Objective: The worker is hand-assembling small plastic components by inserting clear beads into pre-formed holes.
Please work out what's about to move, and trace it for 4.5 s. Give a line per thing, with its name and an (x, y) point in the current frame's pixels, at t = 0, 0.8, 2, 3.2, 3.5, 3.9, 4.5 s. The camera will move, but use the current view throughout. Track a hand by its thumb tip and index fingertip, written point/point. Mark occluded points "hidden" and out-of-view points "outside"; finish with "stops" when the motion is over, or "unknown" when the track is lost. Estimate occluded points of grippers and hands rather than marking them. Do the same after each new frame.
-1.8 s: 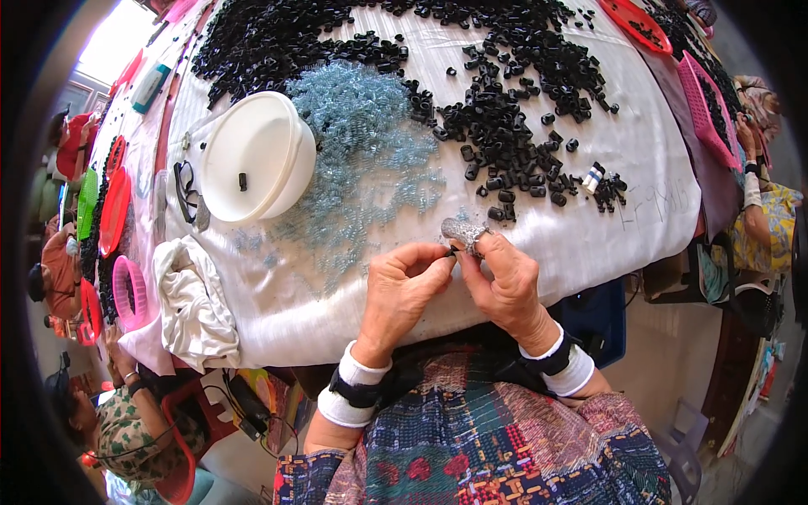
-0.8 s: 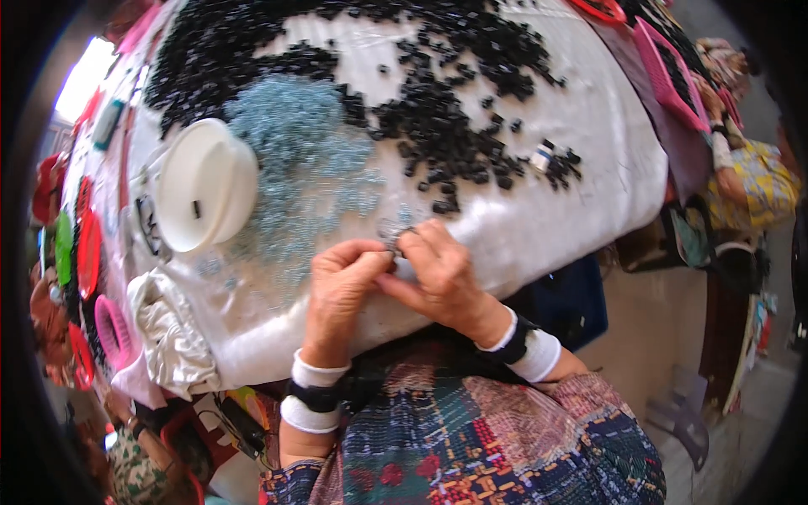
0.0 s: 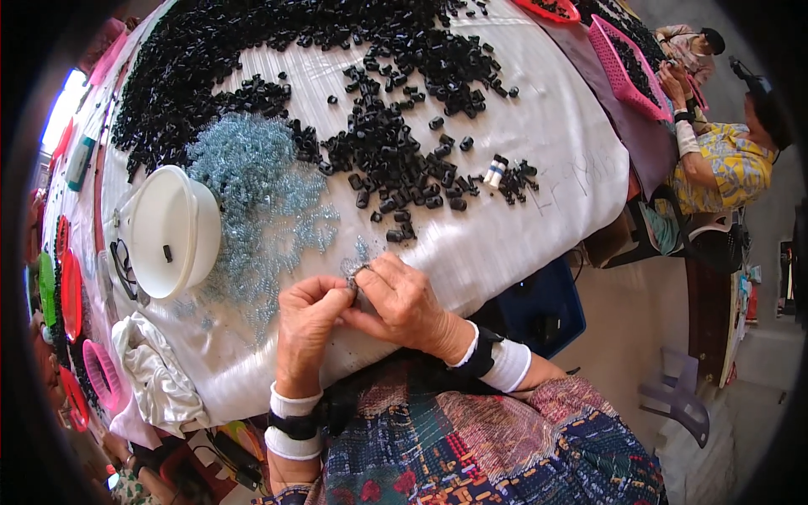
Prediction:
small black plastic cap: (352, 289) (362, 290) (361, 285) (191, 220) stops
left hand: (347, 289)/(351, 288) (349, 285)/(355, 287) (341, 282)/(352, 281) (187, 263)/(202, 247) (323, 273)/(332, 269) (346, 263)/(350, 260) (343, 265)/(349, 262)
right hand: (347, 307)/(366, 290) (362, 297)/(372, 282) (358, 296)/(372, 281) (381, 250)/(369, 233) (382, 259)/(377, 242) (371, 255)/(361, 238) (367, 266)/(359, 235)

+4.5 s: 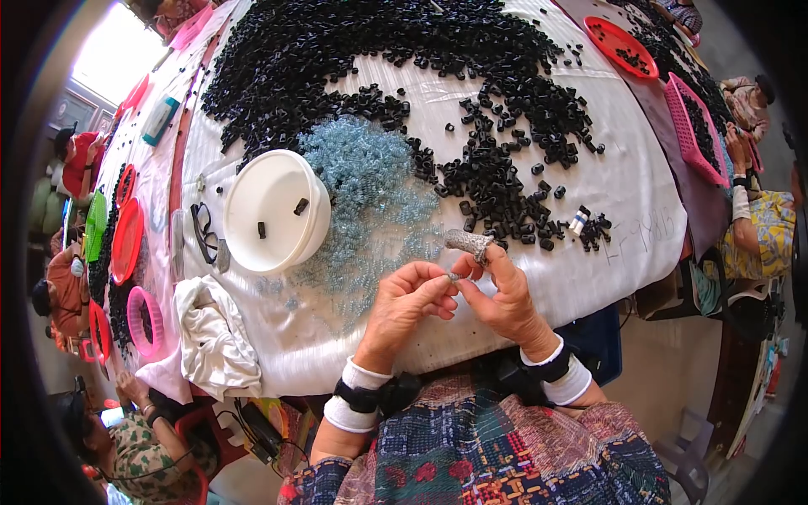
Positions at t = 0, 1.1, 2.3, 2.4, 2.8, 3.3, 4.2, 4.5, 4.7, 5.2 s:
small cluster of clear blue plastic pieces: (452, 275) (448, 279) (449, 281) (450, 280) (447, 278) (448, 278) (445, 277) (454, 288) (456, 277) (438, 288)
left hand: (444, 278)/(447, 276) (437, 276)/(438, 290) (445, 287)/(442, 280) (445, 286)/(442, 279) (438, 273)/(434, 284) (430, 270)/(432, 289) (442, 283)/(443, 291) (453, 294)/(447, 301) (447, 291)/(437, 299) (439, 299)/(428, 292)
right hand: (462, 282)/(464, 255) (462, 281)/(471, 257) (461, 282)/(465, 260) (460, 281)/(466, 260) (457, 286)/(467, 272) (468, 280)/(470, 263) (454, 282)/(455, 262) (463, 282)/(464, 262) (478, 275)/(481, 260) (517, 244)/(514, 231)

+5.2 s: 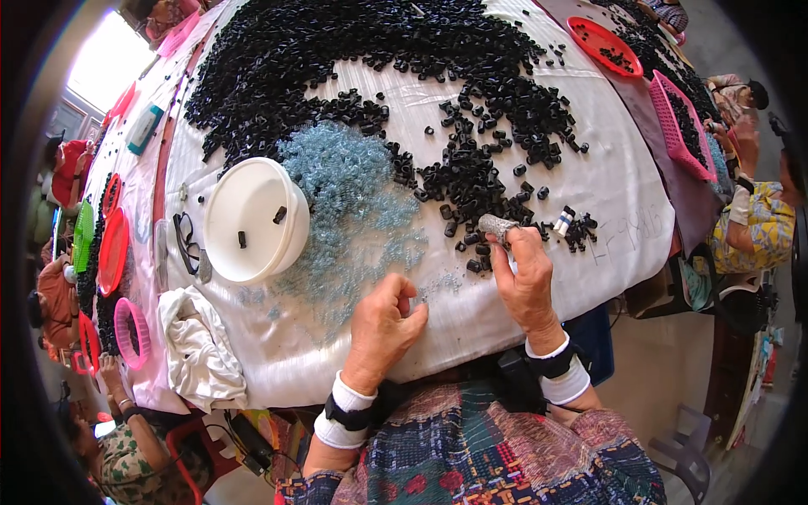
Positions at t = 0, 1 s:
small cluster of clear blue plastic pieces: (420, 294) (440, 284)
small black plastic cap: (491, 237) (453, 286)
right hand: (499, 247)/(496, 234) (462, 295)/(461, 278)

